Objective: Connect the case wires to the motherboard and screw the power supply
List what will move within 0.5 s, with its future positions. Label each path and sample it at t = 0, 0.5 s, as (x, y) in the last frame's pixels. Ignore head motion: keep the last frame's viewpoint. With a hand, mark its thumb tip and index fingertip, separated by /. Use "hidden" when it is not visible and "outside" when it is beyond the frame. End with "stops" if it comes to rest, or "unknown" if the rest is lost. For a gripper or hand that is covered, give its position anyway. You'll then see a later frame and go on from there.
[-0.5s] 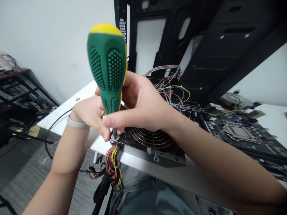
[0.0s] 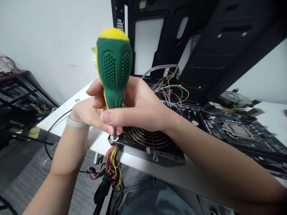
right hand: (97, 118)/(91, 100) (104, 119)/(82, 92)

